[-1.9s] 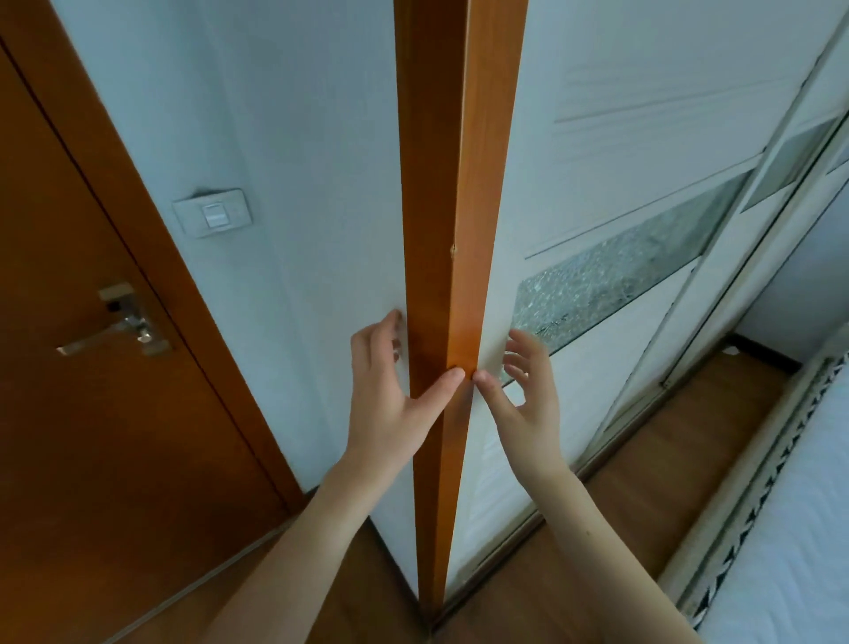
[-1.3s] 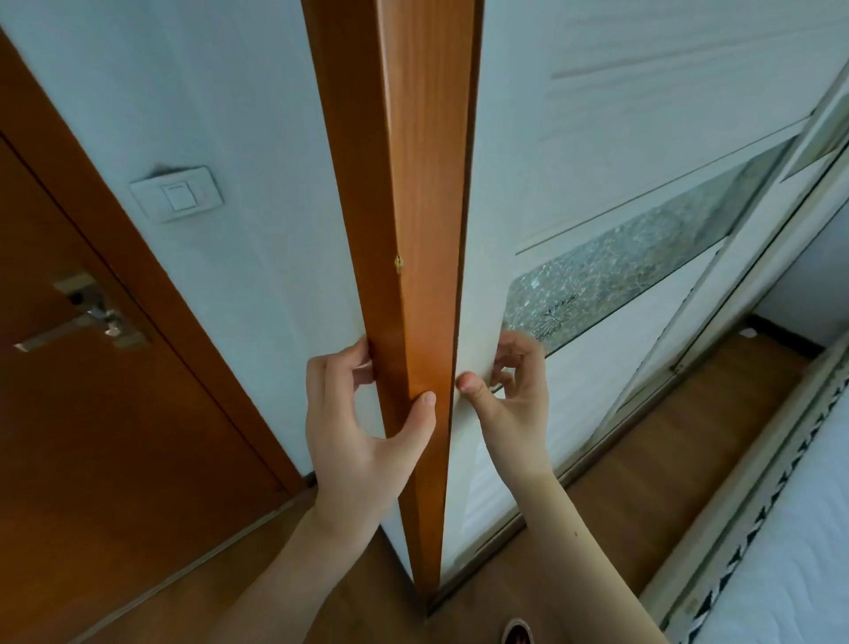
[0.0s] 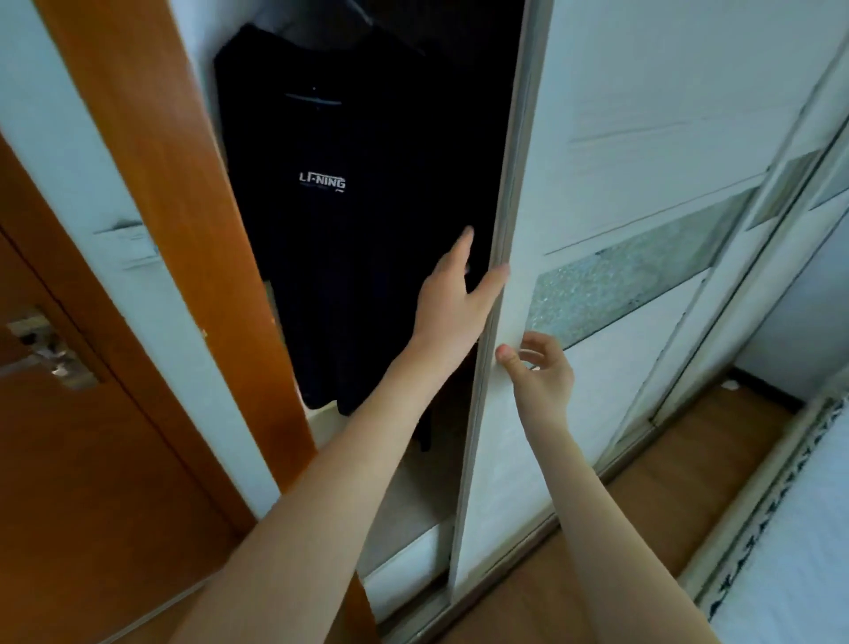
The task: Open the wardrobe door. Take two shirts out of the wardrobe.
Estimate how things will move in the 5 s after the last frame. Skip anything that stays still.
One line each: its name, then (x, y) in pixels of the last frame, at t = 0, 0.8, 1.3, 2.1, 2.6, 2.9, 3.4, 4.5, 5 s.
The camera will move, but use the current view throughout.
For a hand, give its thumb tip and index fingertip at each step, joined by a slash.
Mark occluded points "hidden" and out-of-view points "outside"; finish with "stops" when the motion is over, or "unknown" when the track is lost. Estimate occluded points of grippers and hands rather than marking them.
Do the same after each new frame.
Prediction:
white sliding wardrobe door: (630, 272) (732, 212) (759, 201) (743, 228) stops
black Li-Ning T-shirt on blue hanger: (338, 226) (338, 226) (338, 226) (338, 226) (337, 233) (339, 228) (342, 212) (450, 497) (508, 481)
gray T-shirt on blue hanger: hidden (602, 188) (602, 188) (602, 188) (546, 172) (536, 174) (555, 163) (568, 379) (643, 456)
left hand: (505, 269)/(485, 237) (658, 209)/(657, 198) (700, 193)/(699, 183) (654, 62)/(656, 49) outside/(348, 4) (371, 26)/(379, 34) outside (491, 356)/(504, 382) (786, 581)/(793, 618)
right hand: (500, 346)/(518, 336) (634, 282)/(642, 276) (674, 260)/(682, 253) (651, 103)/(647, 94) (539, 21)/(536, 26) (534, 29)/(543, 41) outside/(543, 2) (571, 307)/(572, 317) (732, 427)/(717, 445)

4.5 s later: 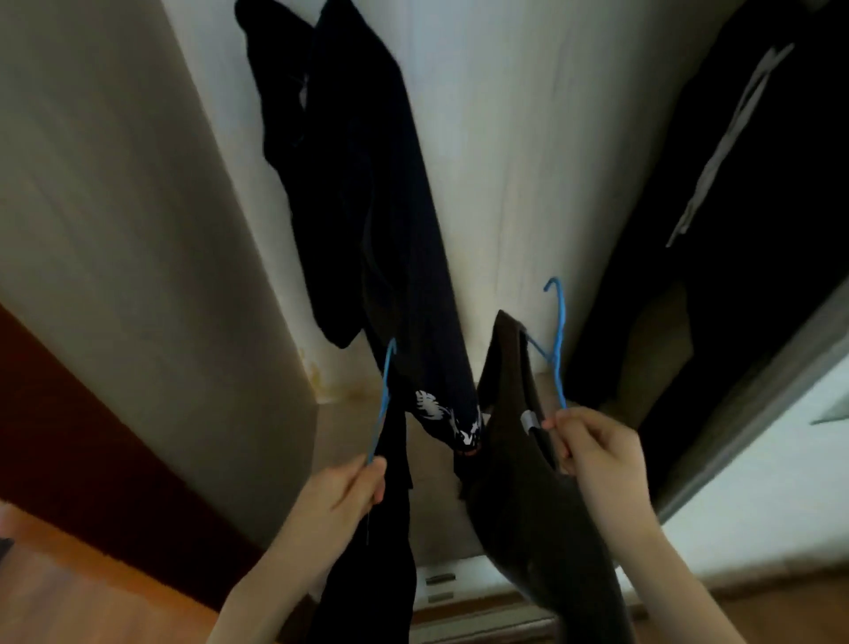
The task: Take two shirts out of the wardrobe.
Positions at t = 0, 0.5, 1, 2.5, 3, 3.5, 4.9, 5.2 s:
black Li-Ning T-shirt on blue hanger: (371, 571) (464, 596) outside hidden hidden hidden hidden hidden
gray T-shirt on blue hanger: (537, 511) outside outside hidden hidden hidden hidden hidden
left hand: (386, 454)/(383, 499) outside outside unknown
right hand: (557, 417)/(544, 436) outside unknown

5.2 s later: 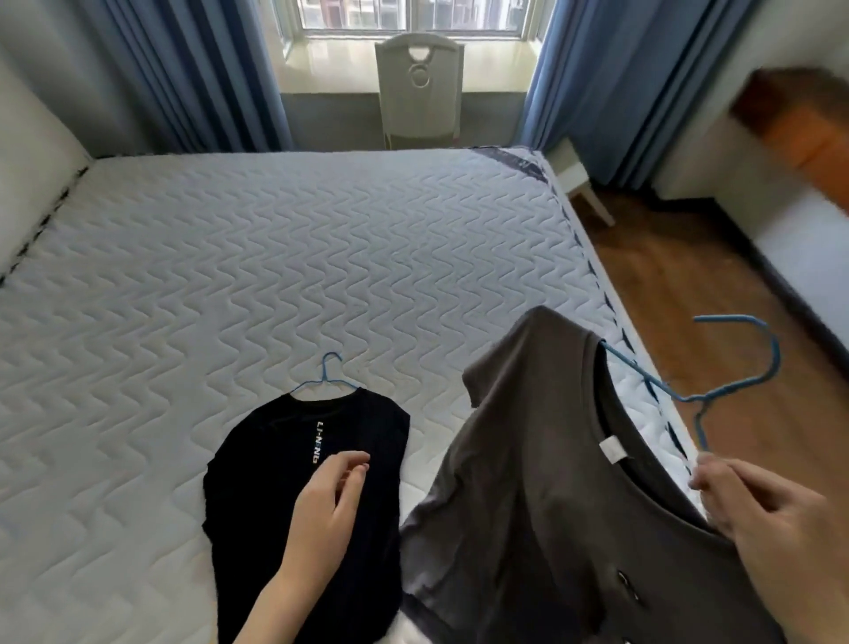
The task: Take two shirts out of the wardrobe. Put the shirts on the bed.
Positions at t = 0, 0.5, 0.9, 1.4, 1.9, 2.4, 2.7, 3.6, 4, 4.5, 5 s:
gray T-shirt on blue hanger: (570, 524) outside outside outside (505, 477) (519, 486) (518, 481) (528, 517) (528, 517) (528, 517) hidden
left hand: (358, 471)/(373, 458) (458, 532)/(478, 540) (487, 531)/(504, 540) (355, 478)/(371, 474) (372, 402)/(374, 392) (378, 412)/(376, 399) (380, 413)/(377, 402) (319, 609)/(340, 618) (476, 572)/(486, 588) outside outside
right hand: (699, 462)/(689, 489) outside unknown

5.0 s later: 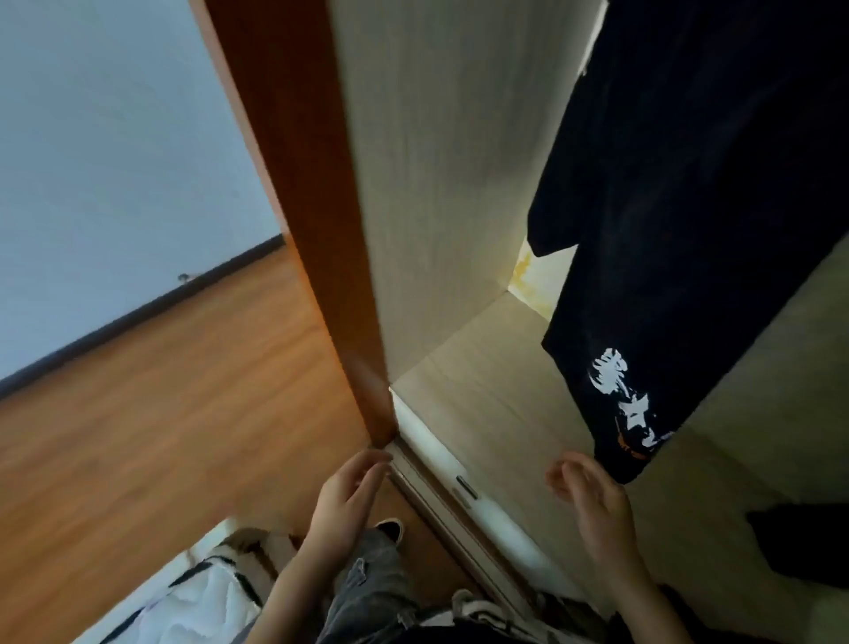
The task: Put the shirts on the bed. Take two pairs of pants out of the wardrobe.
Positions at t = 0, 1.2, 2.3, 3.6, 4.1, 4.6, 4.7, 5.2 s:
navy shorts with white print on purple hanger: (690, 212) (771, 141) outside (658, 130) (388, 334) outside outside outside
black drawstring pants on purple hanger: (803, 538) (803, 538) outside outside (565, 412) (337, 433) (300, 423) (166, 350)
left hand: (388, 456)/(398, 460) outside unknown

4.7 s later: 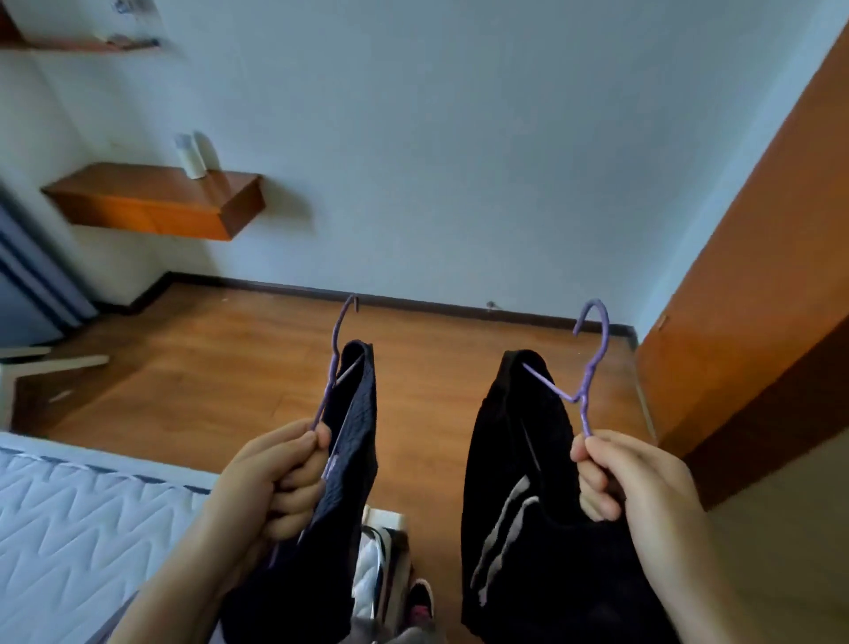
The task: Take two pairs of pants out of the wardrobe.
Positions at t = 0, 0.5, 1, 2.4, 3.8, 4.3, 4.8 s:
navy shorts with white print on purple hanger: (318, 531) (304, 431) (306, 353) hidden hidden outside outside
black drawstring pants on purple hanger: (544, 544) (444, 297) (379, 196) hidden hidden outside outside
left hand: (320, 440)/(323, 451) (286, 299)/(295, 301) (273, 250)/(285, 245) unknown
right hand: (582, 443)/(568, 467) (462, 253)/(456, 263) (380, 177)/(386, 184) unknown

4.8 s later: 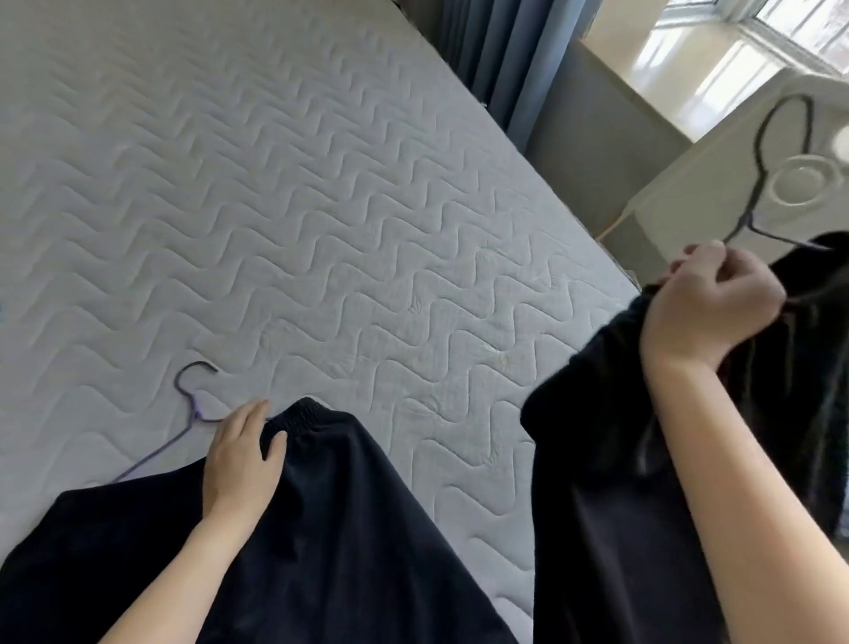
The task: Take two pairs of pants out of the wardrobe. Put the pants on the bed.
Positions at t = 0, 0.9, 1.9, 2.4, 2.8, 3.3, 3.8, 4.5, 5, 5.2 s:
black drawstring pants on purple hanger: (663, 491) (555, 400) (537, 373) stops
left hand: (280, 435)/(265, 405) (302, 416)/(294, 391) unknown
right hand: (713, 253)/(669, 259) (450, 294)/(449, 297) unknown

